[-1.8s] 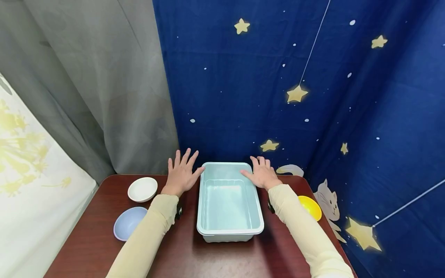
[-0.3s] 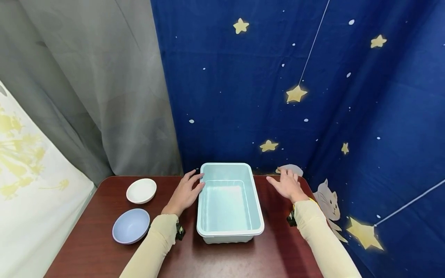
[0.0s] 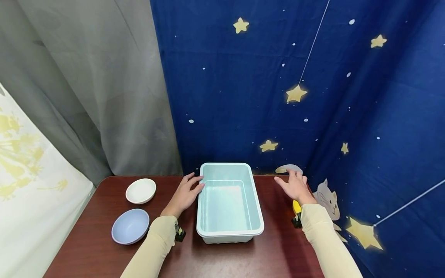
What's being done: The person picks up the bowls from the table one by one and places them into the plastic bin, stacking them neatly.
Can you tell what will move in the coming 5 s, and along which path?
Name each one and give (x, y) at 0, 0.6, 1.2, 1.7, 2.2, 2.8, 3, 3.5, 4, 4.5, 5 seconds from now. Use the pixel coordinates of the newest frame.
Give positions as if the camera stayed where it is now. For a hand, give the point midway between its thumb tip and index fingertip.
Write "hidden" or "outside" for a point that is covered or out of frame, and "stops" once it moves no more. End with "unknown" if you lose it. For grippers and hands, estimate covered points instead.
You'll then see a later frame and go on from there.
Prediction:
yellow bowl: (306, 209) (306, 209) (306, 209) (306, 209) (304, 209) (303, 208) (303, 208) (300, 206) (297, 203) (294, 197) (291, 190)
right hand: (278, 174) (292, 185) (297, 196) (299, 203) (299, 205) (299, 206) (298, 206) (297, 204) (291, 199) (288, 193) (285, 186)

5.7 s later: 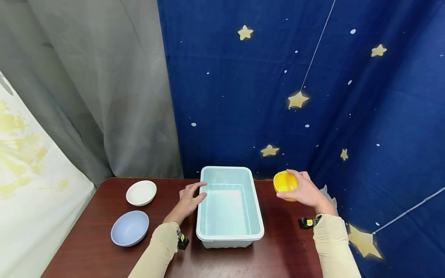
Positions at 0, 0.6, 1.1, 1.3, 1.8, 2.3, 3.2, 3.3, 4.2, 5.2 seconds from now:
yellow bowl: (287, 186) (282, 179) (272, 174) (268, 174) (257, 173) (247, 174) (240, 176) (239, 176) (232, 181) (226, 185)
right hand: (279, 182) (274, 175) (263, 172) (260, 171) (250, 170) (240, 171) (233, 173) (233, 174) (225, 179) (220, 183)

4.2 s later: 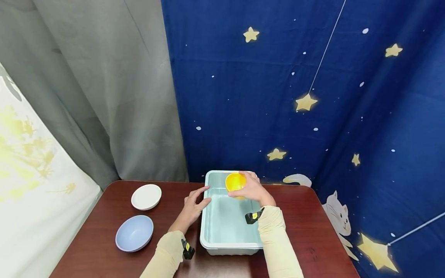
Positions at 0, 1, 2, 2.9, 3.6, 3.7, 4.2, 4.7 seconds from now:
yellow bowl: (237, 185) (231, 189) (231, 192) (230, 197) (230, 199) stops
right hand: (230, 183) (225, 186) (225, 189) (223, 194) (224, 197) stops

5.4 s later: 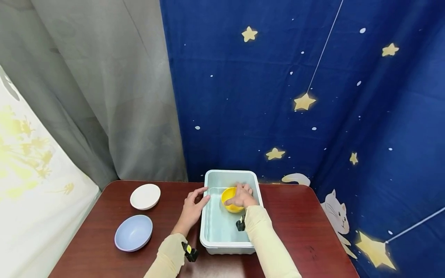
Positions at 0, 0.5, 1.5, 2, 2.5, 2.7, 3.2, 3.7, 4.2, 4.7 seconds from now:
left hand: (205, 192) (204, 192) (182, 190) (171, 196) (157, 200) (151, 200) (141, 205) (133, 215) (134, 223) (137, 227)
right hand: (227, 194) (225, 192) (233, 186) (244, 189) (251, 199) (253, 202) stops

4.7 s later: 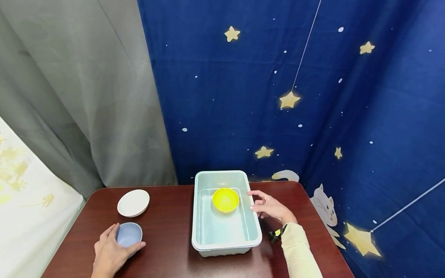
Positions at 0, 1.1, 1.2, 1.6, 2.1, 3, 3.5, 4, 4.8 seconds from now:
light blue bowl: (125, 239) (126, 238) (126, 237) (125, 233) (128, 230) (143, 215) (154, 205) (167, 198) (188, 188)
left hand: (126, 234) (125, 234) (125, 233) (124, 229) (129, 224) (145, 208) (155, 198) (169, 192) (190, 183)

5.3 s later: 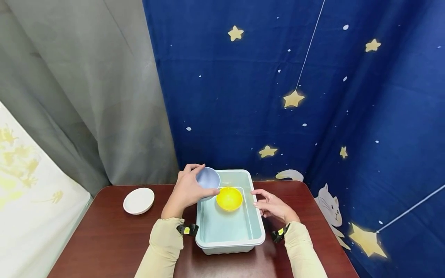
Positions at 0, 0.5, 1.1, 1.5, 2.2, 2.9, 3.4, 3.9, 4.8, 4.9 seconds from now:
light blue bowl: (207, 182) (216, 177) (224, 178) (228, 182) (230, 185) (229, 188) (229, 189) (229, 191) (230, 196) (230, 196)
left hand: (207, 177) (216, 172) (224, 173) (228, 177) (230, 180) (229, 183) (229, 185) (230, 187) (231, 192) (231, 193)

